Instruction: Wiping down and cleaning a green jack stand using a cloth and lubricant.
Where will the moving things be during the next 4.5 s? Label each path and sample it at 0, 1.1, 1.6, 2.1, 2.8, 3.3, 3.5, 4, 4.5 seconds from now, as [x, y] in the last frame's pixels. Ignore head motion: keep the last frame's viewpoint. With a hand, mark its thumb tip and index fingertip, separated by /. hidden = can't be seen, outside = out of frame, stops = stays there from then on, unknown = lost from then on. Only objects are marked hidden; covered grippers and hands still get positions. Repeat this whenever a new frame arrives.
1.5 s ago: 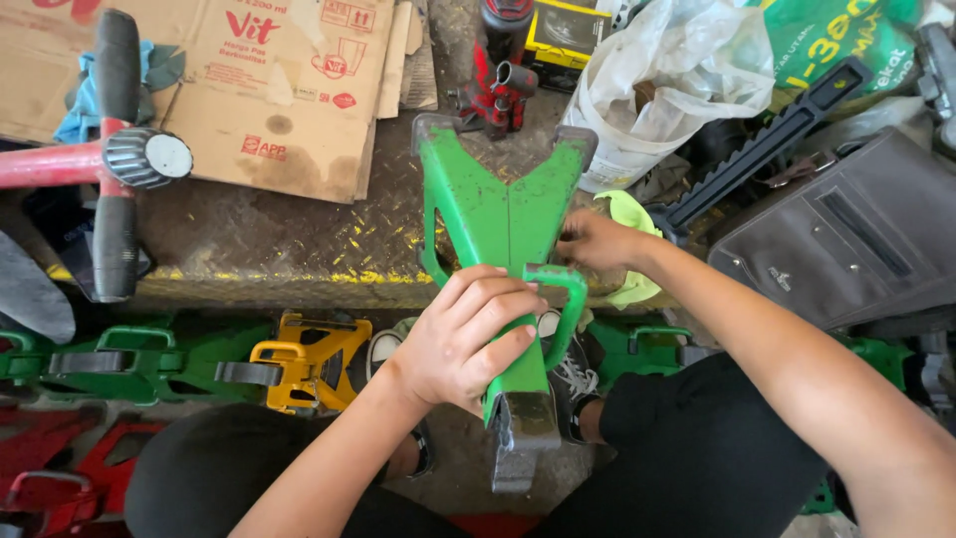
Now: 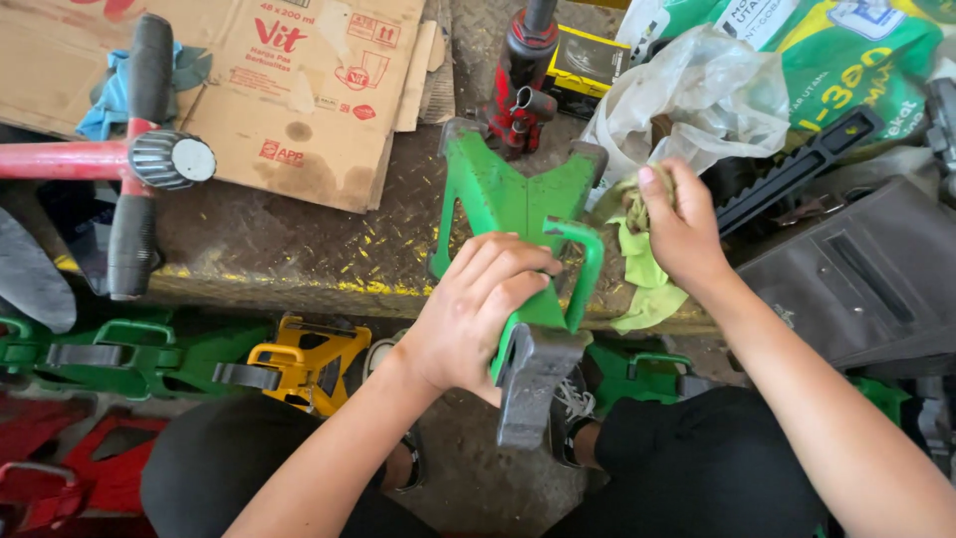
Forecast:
green jack stand: [526, 262] [517, 260] [502, 274] [489, 255] [499, 256] [501, 247] [506, 245] stops
dirty olive-green wiping cloth: [642, 202] [589, 168] [535, 240] [520, 256] [416, 194] [460, 231] [461, 240] [458, 239] [440, 256]
left hand: [557, 385]/[545, 282] [557, 393]/[543, 274] [552, 374]/[534, 271] [550, 370]/[537, 266] [435, 198]/[433, 189] [439, 181]/[459, 191] [441, 186]/[447, 222] [439, 203]/[430, 246] [428, 283]/[433, 257]
right hand: [642, 179]/[640, 189] [614, 137]/[593, 113] [545, 179]/[509, 81] [516, 395]/[486, 285] [503, 349]/[501, 318] [499, 350]/[500, 319] [499, 350]/[500, 319] [503, 344]/[502, 314] [509, 343]/[505, 314]

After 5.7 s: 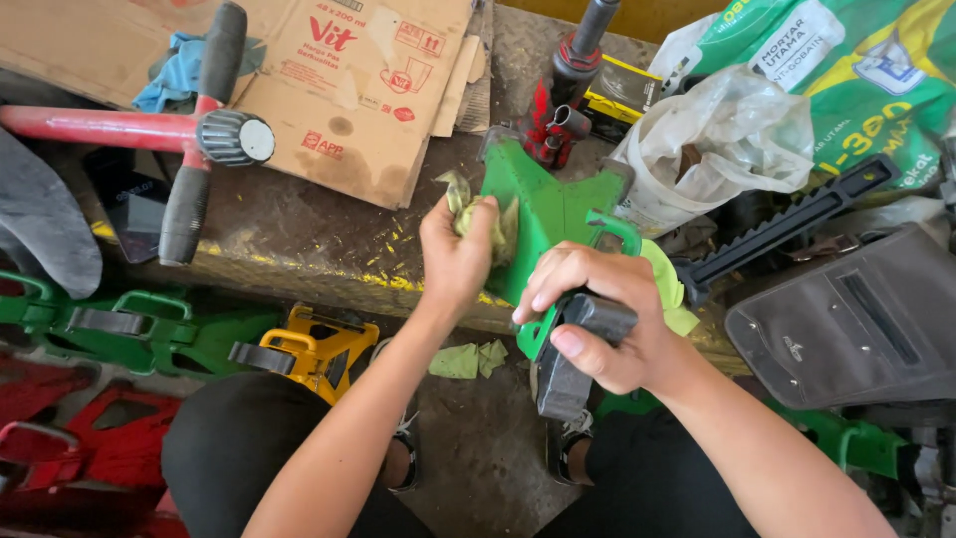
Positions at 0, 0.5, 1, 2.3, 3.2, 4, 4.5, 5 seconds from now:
green jack stand: [550, 247] [558, 250] [561, 250] [565, 256] [559, 253] [558, 254] [547, 261] [551, 267]
dirty olive-green wiping cloth: [475, 214] [525, 205] [527, 230] [490, 242] [475, 244] [462, 194] [458, 181] [442, 183]
left hand: [487, 198]/[492, 215] [521, 200]/[521, 175] [519, 230]/[523, 164] [512, 255]/[507, 273] [462, 194]/[475, 230] [458, 176]/[469, 197] [444, 138]/[494, 155] [426, 144]/[443, 159]
right hand: [555, 333]/[546, 306] [538, 357]/[534, 329] [542, 363]/[537, 334] [542, 355]/[534, 331] [526, 394]/[521, 358] [528, 396]/[522, 360] [510, 445]/[509, 402] [503, 469]/[508, 420]

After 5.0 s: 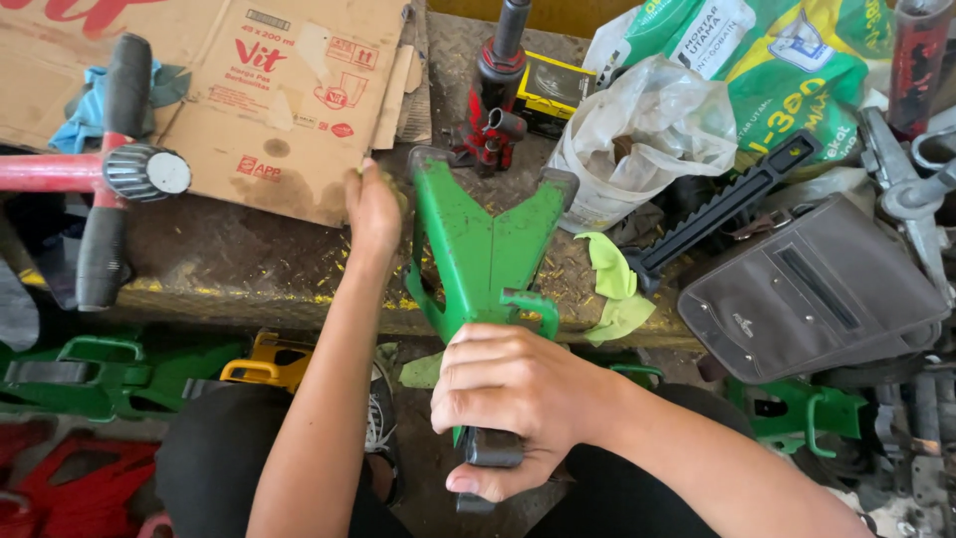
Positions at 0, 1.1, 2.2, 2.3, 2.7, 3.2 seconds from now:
green jack stand: [487, 272] [506, 258] [498, 251] [500, 251] [505, 314] [505, 281]
dirty olive-green wiping cloth: [391, 191] [496, 177] hidden hidden [527, 233] [542, 286]
left hand: [369, 154]/[391, 167] [502, 183]/[486, 169] [403, 109]/[405, 131] [409, 99]/[411, 125] [495, 205]/[542, 175] [593, 396]/[471, 194]
right hand: [451, 481]/[454, 430] [475, 444]/[473, 394] [483, 390]/[471, 355] [484, 383]/[472, 344] [488, 385]/[513, 235] [486, 359]/[488, 266]

